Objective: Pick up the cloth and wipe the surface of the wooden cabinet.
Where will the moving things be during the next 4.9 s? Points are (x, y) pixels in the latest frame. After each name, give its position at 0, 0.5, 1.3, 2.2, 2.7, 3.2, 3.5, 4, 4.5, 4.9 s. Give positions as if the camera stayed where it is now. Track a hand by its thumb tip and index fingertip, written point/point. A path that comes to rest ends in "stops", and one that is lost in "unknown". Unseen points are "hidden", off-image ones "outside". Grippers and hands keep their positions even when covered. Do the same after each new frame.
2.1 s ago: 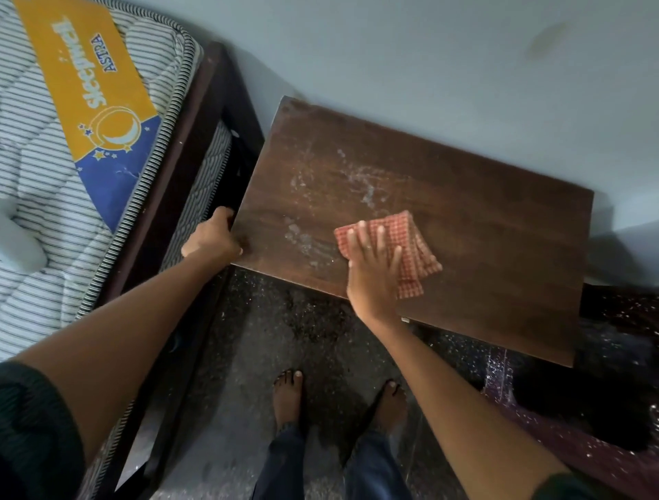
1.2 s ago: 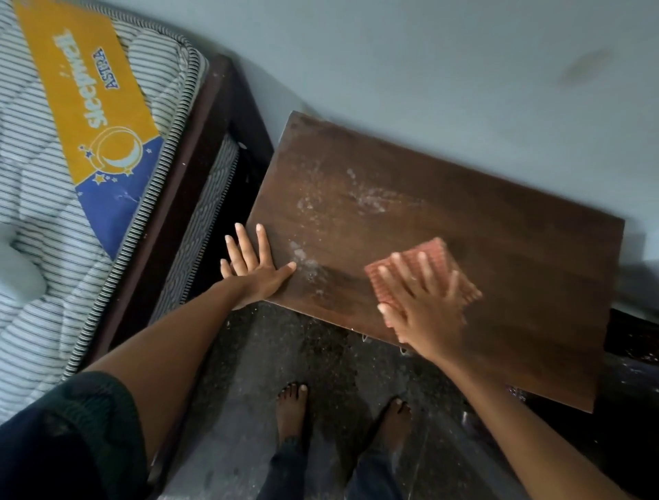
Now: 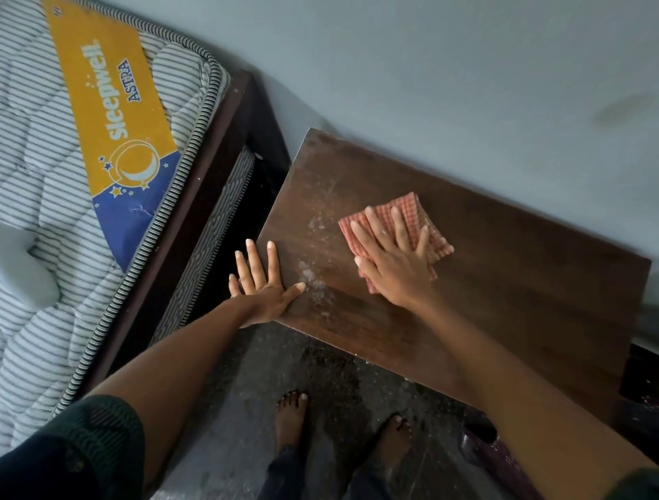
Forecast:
red checkered cloth: (395, 238) (363, 193) (344, 185) (330, 151) (322, 157) (389, 257) (309, 217) (361, 291) (297, 302) (347, 315)
left hand: (308, 285)/(274, 243) (306, 285)/(275, 244) (305, 286)/(274, 244) (304, 285)/(274, 243) (304, 285)/(275, 243) (303, 282)/(271, 242) (282, 281)/(254, 245) (225, 285)/(239, 274) (207, 288)/(224, 283) (196, 299)/(216, 291)
right hand: (357, 257)/(357, 222) (323, 193)/(329, 159) (319, 206)/(311, 175) (304, 165)/(300, 131) (292, 176)/(283, 146) (356, 263)/(360, 227) (279, 230)/(271, 195) (330, 297)/(333, 259) (276, 336)/(258, 299) (331, 345)/(310, 313)

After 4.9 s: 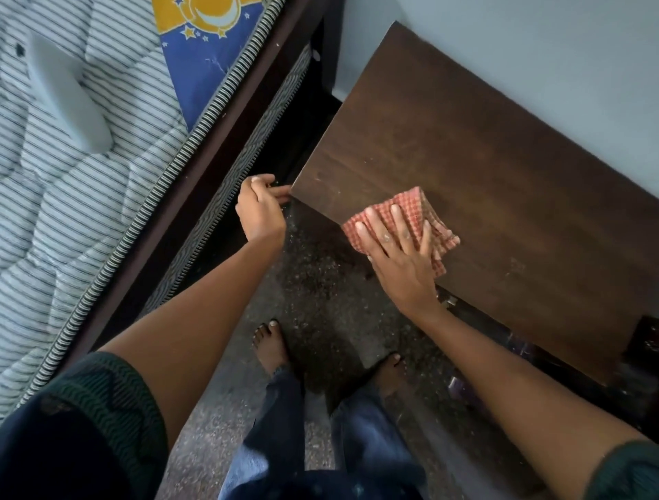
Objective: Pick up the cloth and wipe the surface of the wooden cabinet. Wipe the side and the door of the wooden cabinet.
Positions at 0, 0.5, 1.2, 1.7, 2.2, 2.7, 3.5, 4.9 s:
red checkered cloth: (403, 229) (332, 186) (600, 354) (653, 261) (581, 198) (357, 167) (615, 368) (447, 263)
left hand: (253, 184)/(275, 181) (250, 180)/(256, 174) (454, 262)/(456, 240) (492, 255)/(489, 236) (454, 226)/(453, 207) (298, 191)/(303, 170) (357, 266)/(347, 207) (349, 247)/(348, 211)
right hand: (378, 259)/(364, 222) (328, 217)/(298, 180) (562, 375)/(597, 342) (646, 274)/outside (548, 184)/(574, 159) (317, 178)/(316, 145) (593, 347)/(622, 339) (407, 240)/(424, 220)

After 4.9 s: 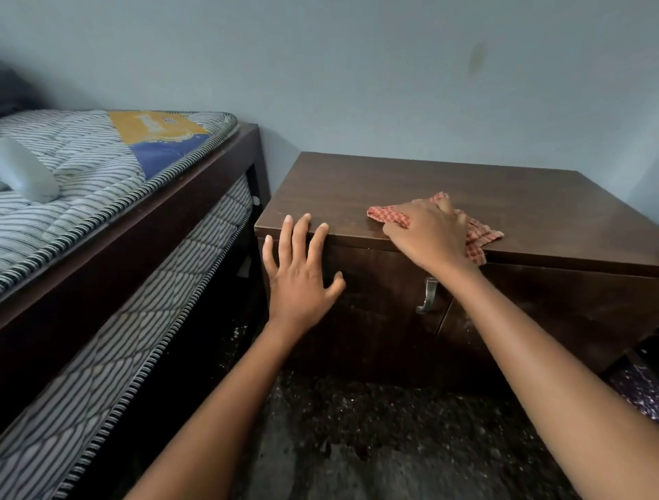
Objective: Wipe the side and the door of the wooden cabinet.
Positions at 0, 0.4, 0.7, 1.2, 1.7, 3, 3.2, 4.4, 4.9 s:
red checkered cloth: (441, 224) (426, 227) (379, 234) (298, 244) (299, 261) (309, 339) (330, 340) (343, 362) (321, 353)
left hand: (340, 273)/(320, 226) (335, 265)/(322, 225) (264, 273)/(245, 245) (229, 269)/(238, 254) (227, 282)/(239, 275) (254, 323)/(264, 290) (256, 323)/(266, 290) (285, 330)/(268, 293) (283, 341)/(260, 291)
right hand: (388, 218)/(392, 207) (390, 218)/(401, 205) (354, 249)/(367, 232) (285, 268)/(278, 241) (289, 285)/(276, 254) (309, 360)/(287, 337) (329, 360)/(305, 336) (348, 386)/(336, 371) (319, 378)/(306, 365)

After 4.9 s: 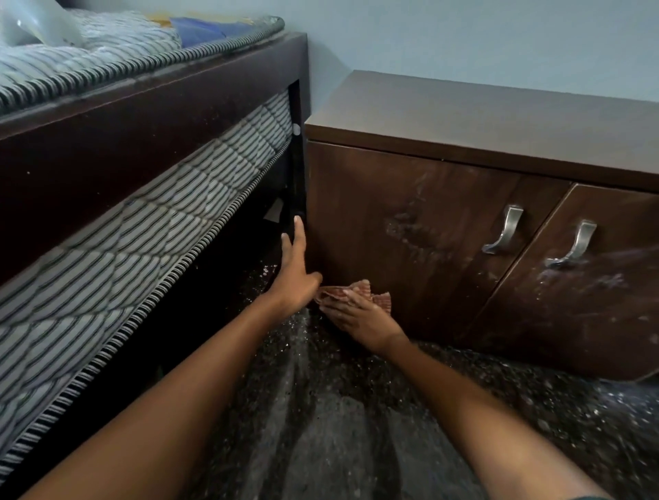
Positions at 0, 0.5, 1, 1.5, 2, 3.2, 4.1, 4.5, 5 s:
red checkered cloth: (355, 300) (382, 284) (434, 312) (419, 316) (472, 276) (395, 239) (416, 244) (439, 189) (387, 184)
left hand: (321, 273)/(299, 215) (342, 295)/(351, 237) (347, 303)/(350, 239) (343, 301)/(349, 240) (346, 303)/(350, 239) (318, 281)/(331, 233) (314, 283)/(326, 264) (306, 277)/(320, 265) (281, 260)/(294, 257)
right hand: (352, 324)/(337, 312) (372, 314)/(360, 298) (431, 335)/(406, 309) (422, 340)/(398, 320) (450, 298)/(468, 257) (378, 257)/(374, 225) (398, 265)/(394, 229) (402, 193)/(436, 161) (364, 201)/(368, 159)

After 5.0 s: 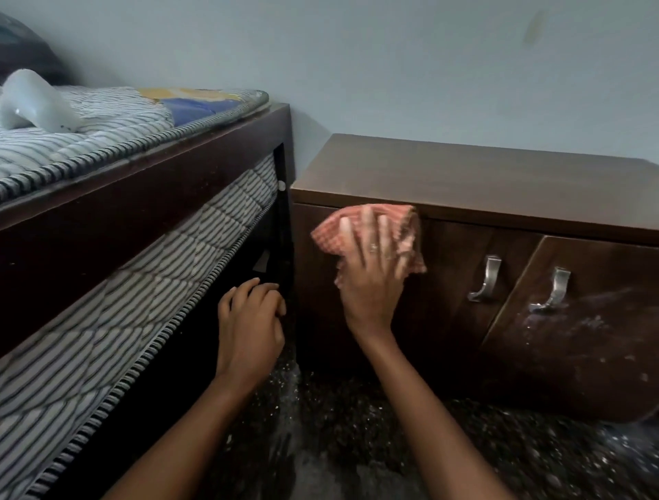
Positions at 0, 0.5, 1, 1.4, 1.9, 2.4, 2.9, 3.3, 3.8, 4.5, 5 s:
red checkered cloth: (371, 239) (342, 289) (445, 346) (348, 352) (448, 373) (472, 345) (494, 279) (510, 272) (449, 358) (442, 394) (458, 287)
left hand: (270, 319)/(283, 315) (274, 332)/(262, 292) (302, 360)/(296, 334) (291, 356)/(284, 344) (351, 313)/(359, 295) (393, 326)/(404, 285) (381, 334)/(396, 275) (386, 341)/(397, 274) (373, 337)/(398, 274) (371, 335)/(395, 274) (369, 331)/(391, 275)
right hand: (350, 255)/(351, 217) (316, 308)/(316, 270) (422, 364)/(426, 329) (336, 379)/(322, 341) (435, 400)/(422, 360) (488, 337)/(490, 340) (508, 277)/(512, 262) (530, 265)/(518, 252) (456, 356)/(472, 343) (453, 368)/(451, 365) (439, 301)/(456, 282)

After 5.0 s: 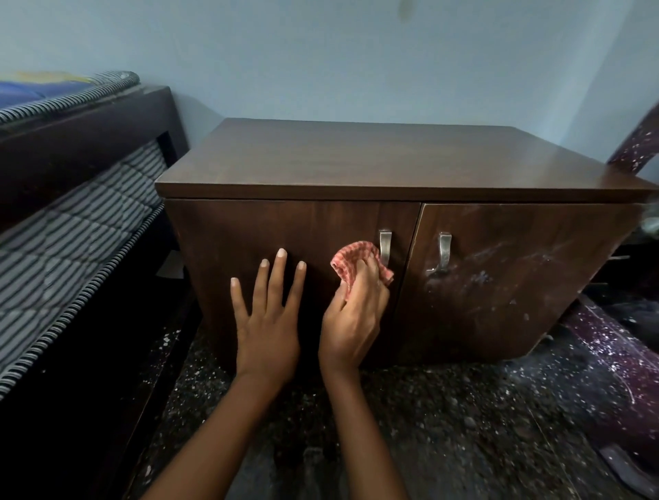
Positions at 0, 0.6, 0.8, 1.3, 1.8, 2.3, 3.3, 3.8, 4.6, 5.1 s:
red checkered cloth: (360, 265) (387, 234) (372, 281) (347, 249) (351, 396) (492, 289) (466, 228) (467, 231) (590, 259) (507, 322)
left hand: (281, 324)/(295, 263) (280, 331)/(293, 265) (279, 332)/(294, 265) (283, 317)/(293, 265) (278, 331)/(298, 265) (325, 329)/(329, 268) (416, 205)/(412, 180) (421, 202)/(414, 178) (417, 204)/(406, 181) (419, 203)/(405, 181)
right hand: (345, 281)/(357, 260) (378, 256)/(377, 226) (361, 297)/(361, 275) (337, 266)/(335, 239) (363, 378)/(361, 359) (507, 281)/(515, 274) (461, 243)/(448, 222) (467, 243)/(450, 224) (601, 257)/(629, 239) (524, 322)/(536, 305)

